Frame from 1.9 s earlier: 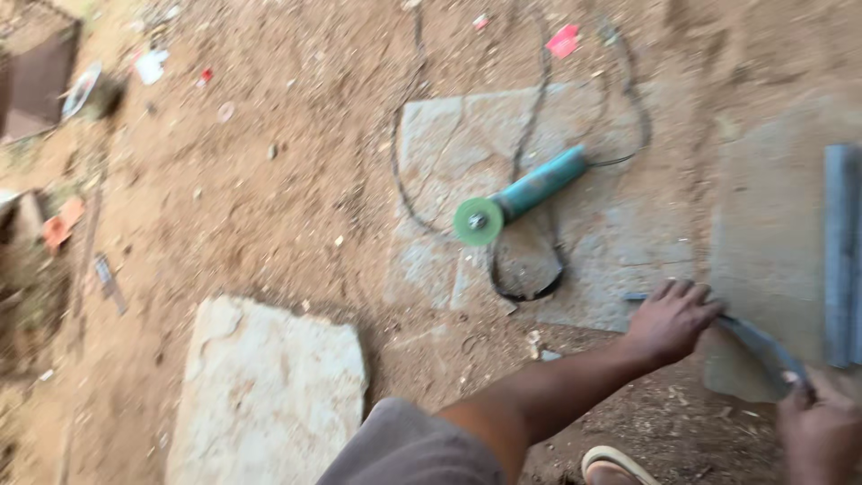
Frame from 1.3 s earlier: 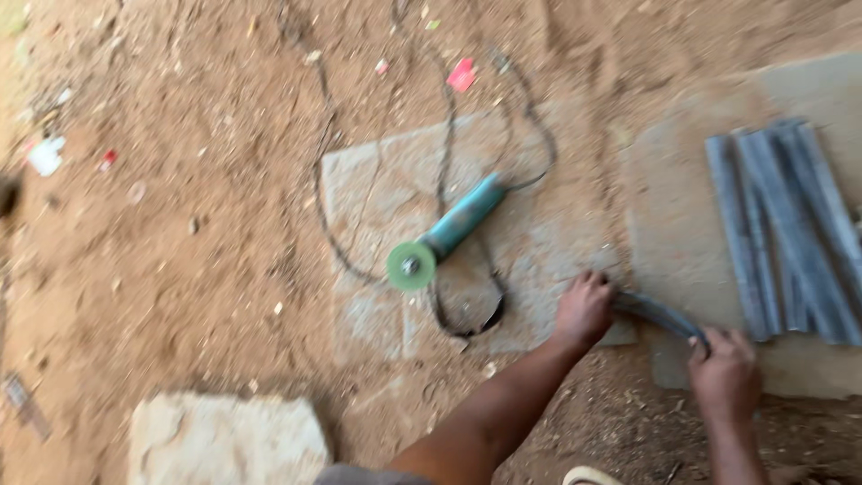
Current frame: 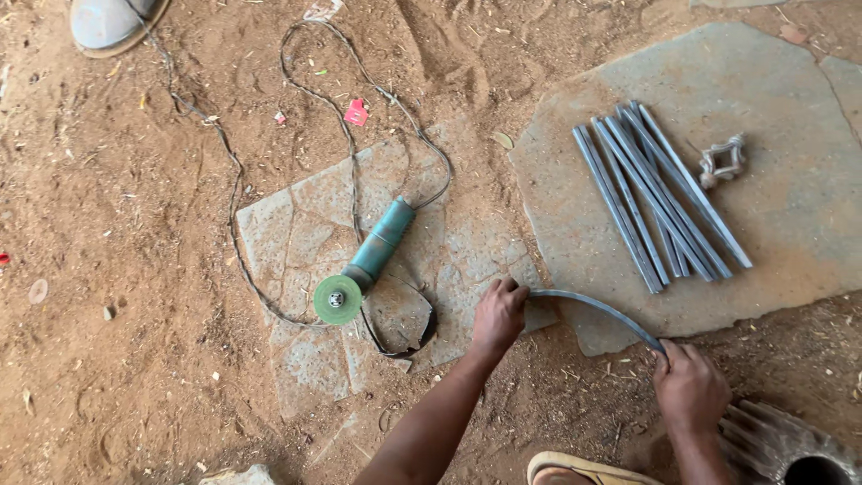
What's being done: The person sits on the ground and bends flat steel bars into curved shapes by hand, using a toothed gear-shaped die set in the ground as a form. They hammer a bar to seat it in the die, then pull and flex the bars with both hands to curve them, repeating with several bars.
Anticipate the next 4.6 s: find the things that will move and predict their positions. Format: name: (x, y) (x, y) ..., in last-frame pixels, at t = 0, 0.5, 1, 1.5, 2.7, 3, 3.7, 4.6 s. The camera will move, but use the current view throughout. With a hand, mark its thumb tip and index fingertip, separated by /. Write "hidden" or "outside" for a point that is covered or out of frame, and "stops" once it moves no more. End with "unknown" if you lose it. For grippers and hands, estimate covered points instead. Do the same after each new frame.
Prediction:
curved steel bar: (587, 300) (589, 306) (586, 307) (580, 305) (576, 298) (576, 299) (570, 299) (558, 294)
left hand: (520, 298)/(526, 292) (520, 303)/(522, 296) (506, 304)/(509, 293) (500, 304)/(503, 292) (490, 312)/(486, 295) (491, 308)/(490, 293) (488, 307)/(487, 294) (485, 302)/(482, 293)

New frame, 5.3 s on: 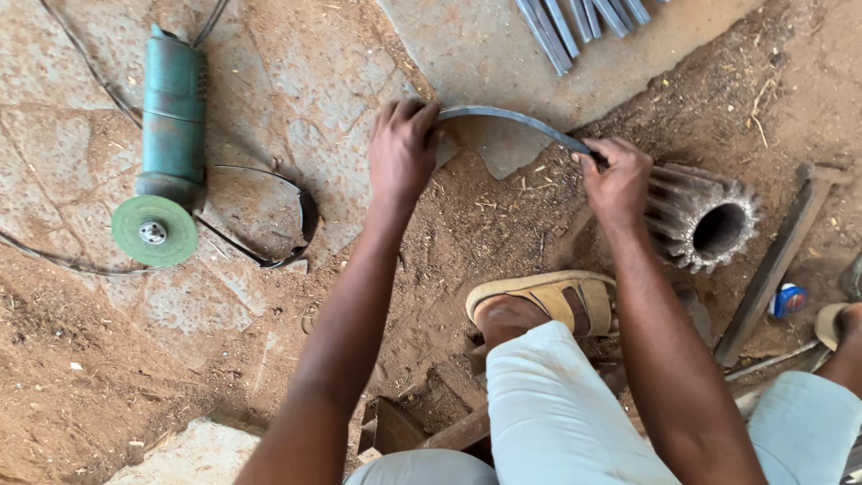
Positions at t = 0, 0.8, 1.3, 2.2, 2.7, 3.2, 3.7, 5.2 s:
curved steel bar: (496, 112) (499, 115) (478, 114) (715, 245) (709, 235) (713, 240) (683, 248) (690, 276)
wooden-handled hammer: (686, 321) (686, 321) (686, 321) (671, 363) (689, 374) (723, 311) outside outside
left hand: (435, 121)/(433, 109) (443, 122)/(440, 118) (450, 197)/(448, 178) (650, 267)/(632, 273) (642, 258)/(628, 257) (644, 262)/(628, 263) (604, 274)/(589, 270) (611, 303)/(580, 298)
right hand: (585, 150)/(586, 141) (581, 151)/(587, 140) (502, 127)/(508, 109) (699, 325)/(712, 325) (687, 395)/(670, 386) (703, 349)/(731, 346) outside outside

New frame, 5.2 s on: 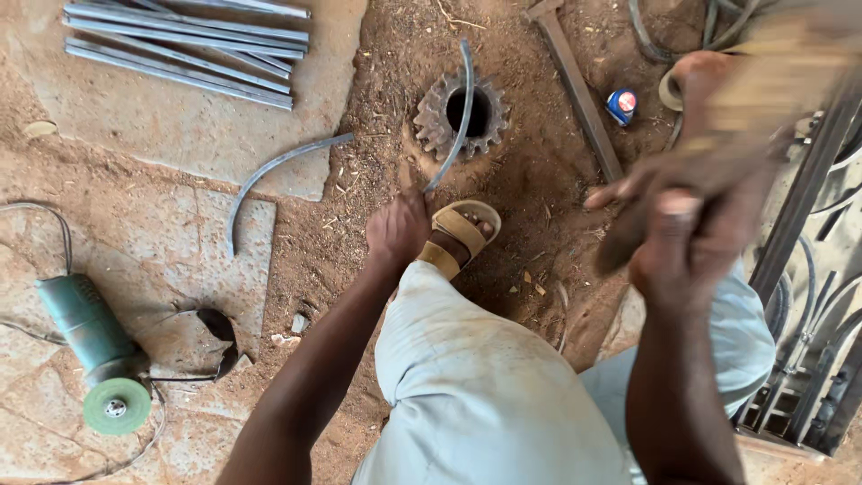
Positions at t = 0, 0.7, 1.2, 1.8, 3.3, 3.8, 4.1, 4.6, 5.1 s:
curved steel bar: (462, 132) (468, 149) (466, 155) (462, 155) (465, 157) (465, 157) (466, 156) (460, 151) (449, 136)
wooden-handled hammer: (748, 115) (677, 80) (535, 85) (534, 100) (523, 110) (534, 90) (575, 71) (652, 77) (536, 112)
left hand: (428, 192)/(417, 206) (424, 220)/(416, 231) (422, 227)/(411, 235) (415, 234)/(401, 242) (418, 221)/(401, 240) (412, 216)/(398, 235) (411, 213)/(394, 240) (396, 207)/(386, 225) (378, 180)/(368, 187)
right hand: (683, 204)/(673, 175) (596, 163)/(612, 127) (531, 153)/(548, 118) (517, 133)/(541, 118) (523, 121)/(531, 115) (535, 105)/(554, 86) (577, 71)/(572, 89) (639, 84)/(625, 76) (530, 129)/(541, 124)

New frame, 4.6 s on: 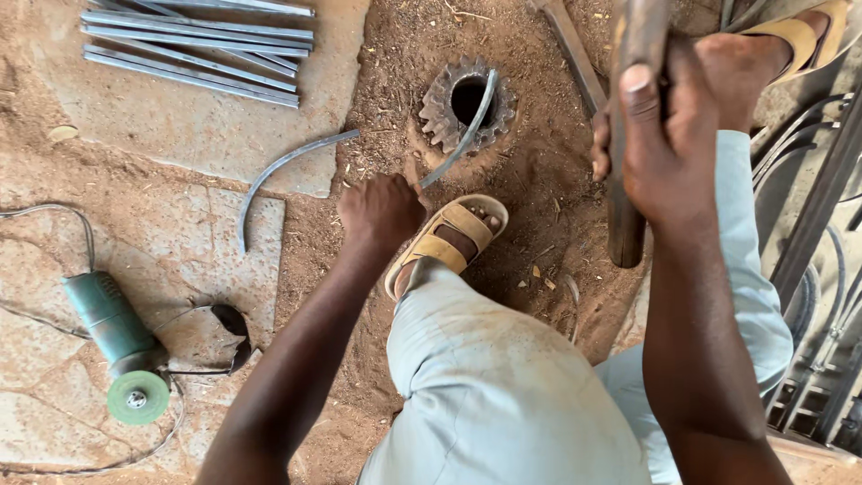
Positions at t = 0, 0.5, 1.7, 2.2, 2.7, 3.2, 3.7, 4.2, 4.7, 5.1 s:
curved steel bar: (466, 141) (454, 126) (485, 121) (481, 92) (481, 117) (482, 145) (481, 143) (488, 112) (473, 121) (452, 108)
wooden-handled hammer: (640, 54) (548, 91) (545, 184) (624, 96) (578, 73) (546, 98) (495, 83) (567, 199) (561, 195) (560, 195)
left hand: (404, 198)/(394, 216) (385, 172)/(376, 178) (473, 137)/(494, 161) (456, 173)/(447, 182) (454, 192)/(446, 205) (460, 211)/(454, 223) (451, 215)/(445, 223) (465, 161)/(457, 191) (459, 141)/(460, 173) (434, 169)/(436, 181)
right hand: (634, 64)/(622, 57) (535, 117)/(547, 112) (544, 206)/(539, 215) (603, 194)/(601, 182) (559, 158)/(558, 145) (523, 151)/(534, 137) (508, 117)/(525, 107) (562, 199)/(547, 211) (556, 204)/(545, 213) (550, 204)/(545, 210)

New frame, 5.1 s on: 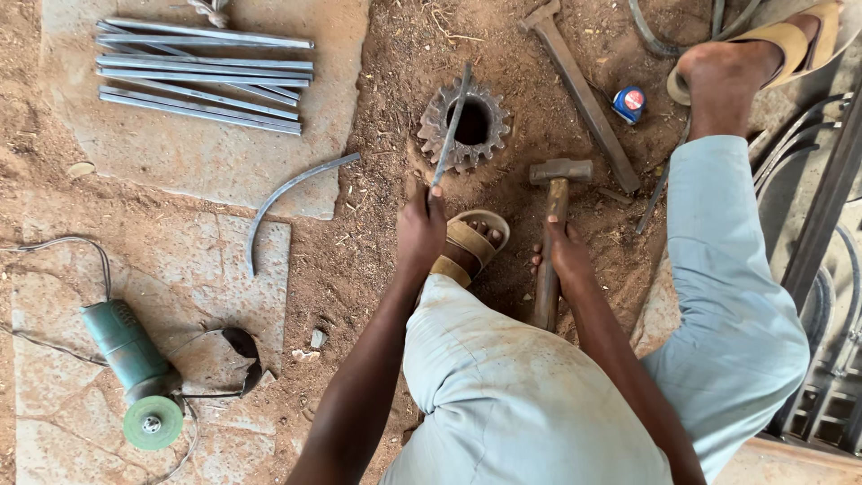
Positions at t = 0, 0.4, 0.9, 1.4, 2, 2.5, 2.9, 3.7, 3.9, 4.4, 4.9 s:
curved steel bar: (451, 131) (450, 125) (437, 134) (433, 130) (484, 136) (504, 110) (466, 142) (473, 123) (476, 115) (488, 113) (480, 128)
wooden-handled hammer: (556, 212) (570, 158) (504, 121) (511, 124) (547, 210) (484, 210) (484, 210) (545, 210) (545, 206) (581, 119) (536, 85)
left hand: (437, 190)/(439, 200) (417, 190)/(425, 217) (405, 187)/(406, 211) (397, 191)/(403, 217) (476, 156)/(482, 174) (486, 180)/(484, 174) (427, 153)/(423, 153) (471, 131)/(491, 134) (462, 174)/(466, 177) (462, 189)/(454, 203) (459, 199)/(451, 210)
right hand: (551, 218)/(547, 223) (570, 200)/(566, 201) (520, 147)/(525, 147) (512, 158)/(528, 142) (557, 220)/(557, 222) (498, 141)/(497, 119) (514, 146)/(492, 134) (523, 243)/(560, 229) (534, 233)/(545, 235) (592, 212)/(588, 199) (562, 147)/(560, 144)

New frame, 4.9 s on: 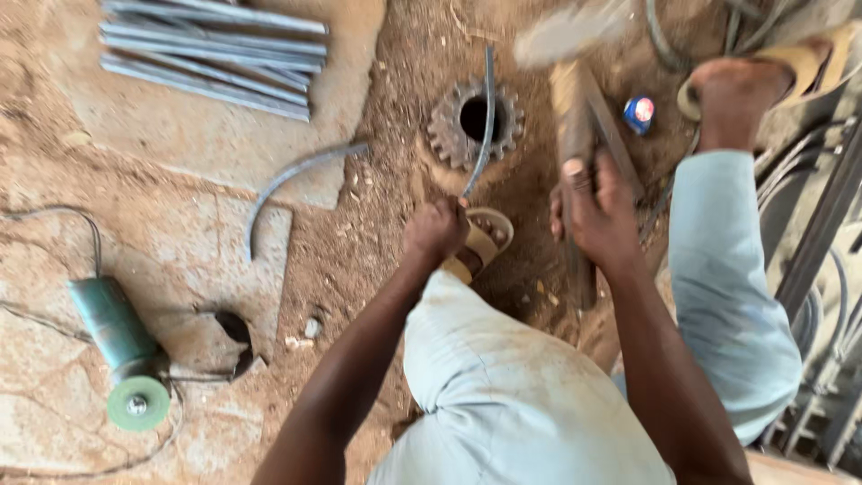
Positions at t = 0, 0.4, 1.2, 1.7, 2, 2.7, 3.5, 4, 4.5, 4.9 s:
curved steel bar: (488, 132) (486, 144) (485, 152) (479, 139) (470, 127) (467, 126) (456, 126) (461, 102) (329, 245) (267, 146)
wooden-handled hammer: (572, 115) (520, 146) (564, 136) (549, 206) (547, 205) (692, 132) (543, 123) (561, 211) (546, 193) (546, 193)
left hand: (462, 201)/(453, 211) (456, 216)/(443, 215) (455, 218)/(449, 224) (461, 200)/(459, 226) (454, 193)/(456, 216) (421, 181)/(435, 206) (415, 180)/(420, 201) (427, 165)/(433, 188) (300, 279)/(317, 239) (218, 246)/(178, 225)
right hand: (571, 159)/(568, 155) (509, 181)/(523, 171) (556, 172)/(552, 172) (545, 225)/(543, 234) (542, 226)/(538, 238) (612, 184)/(623, 173) (543, 156)/(548, 156) (545, 220)/(561, 197) (362, 171)/(340, 158) (329, 173)/(321, 166)

